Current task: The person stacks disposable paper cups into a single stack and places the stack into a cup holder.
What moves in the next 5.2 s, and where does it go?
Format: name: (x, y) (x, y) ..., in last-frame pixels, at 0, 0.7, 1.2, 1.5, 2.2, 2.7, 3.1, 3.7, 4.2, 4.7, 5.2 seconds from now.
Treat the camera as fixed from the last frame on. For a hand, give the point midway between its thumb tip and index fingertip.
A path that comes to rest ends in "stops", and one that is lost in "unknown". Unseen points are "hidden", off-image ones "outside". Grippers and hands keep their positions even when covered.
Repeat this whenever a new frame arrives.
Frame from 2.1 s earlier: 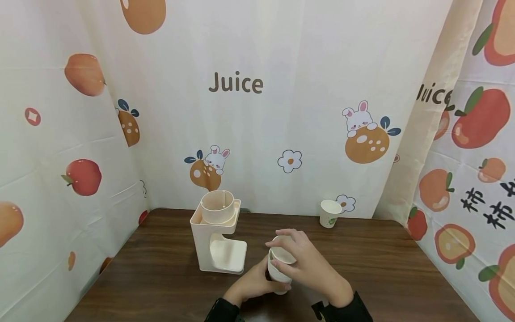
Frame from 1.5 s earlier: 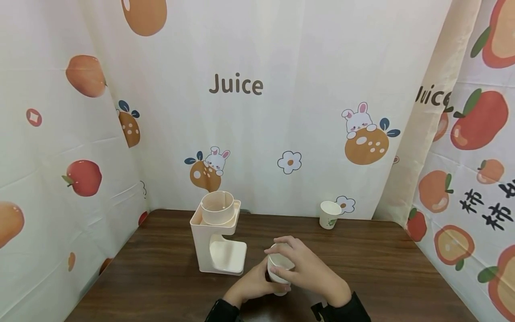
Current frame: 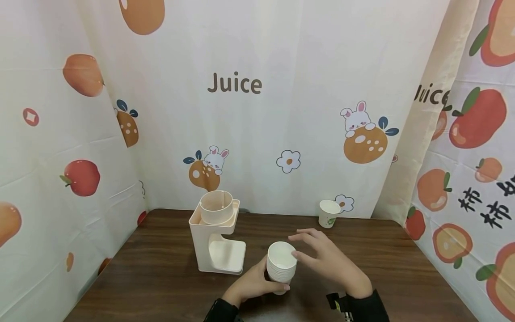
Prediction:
white paper cup with green logo: (328, 214) (328, 214) (328, 214) (328, 214) (328, 214) (328, 214) (328, 214) (325, 216) (325, 219) (324, 222) (323, 232)
right hand: (292, 250) (304, 241) (307, 236) (311, 233) (323, 221) (322, 212) (319, 208) (319, 209) (320, 211) (319, 213) (317, 222)

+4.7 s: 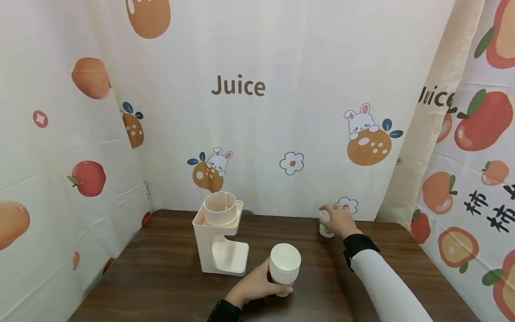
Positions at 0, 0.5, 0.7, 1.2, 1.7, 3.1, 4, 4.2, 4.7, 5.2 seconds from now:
white paper cup with green logo: (327, 224) (326, 233) (326, 234) (323, 242) (318, 251) (318, 240) (291, 245) (288, 248) (282, 257) (282, 260)
right hand: (322, 214) (320, 224) (318, 225) (315, 233) (310, 242) (310, 233) (283, 246) (278, 250) (272, 260) (272, 262)

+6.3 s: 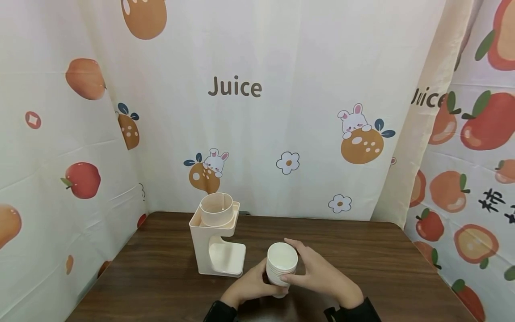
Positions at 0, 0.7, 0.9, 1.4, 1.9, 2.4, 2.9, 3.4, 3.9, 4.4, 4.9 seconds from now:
stack of white paper cups: (281, 268) (280, 269) (280, 268) (280, 268) (280, 267) (280, 266) (278, 254) (277, 246) (274, 237) (261, 224) (246, 211)
left hand: (283, 273) (277, 274) (276, 274) (276, 273) (276, 273) (275, 270) (274, 258) (273, 251) (269, 242) (255, 227) (239, 215)
right hand: (284, 261) (287, 271) (286, 271) (285, 272) (284, 271) (284, 270) (285, 261) (285, 252) (281, 243) (268, 227) (253, 214)

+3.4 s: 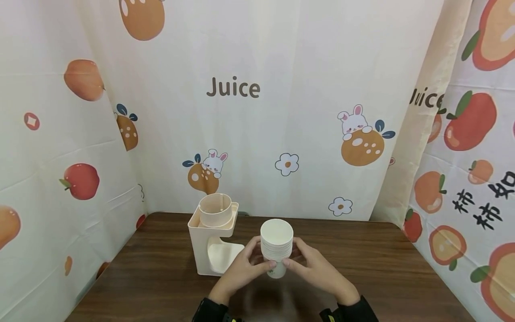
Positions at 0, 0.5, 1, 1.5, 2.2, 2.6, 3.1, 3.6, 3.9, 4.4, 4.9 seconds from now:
stack of white paper cups: (276, 247) (273, 238) (260, 225) (245, 211) (219, 184) (212, 183) (212, 192) (214, 195) stops
left hand: (272, 251) (267, 242) (254, 228) (238, 215) (214, 188) (208, 186) (208, 196) (208, 201) (207, 203) (205, 196) (205, 196)
right hand: (284, 253) (280, 244) (267, 228) (252, 214) (229, 185) (221, 186) (221, 195) (222, 200) (223, 201) (221, 194) (220, 193)

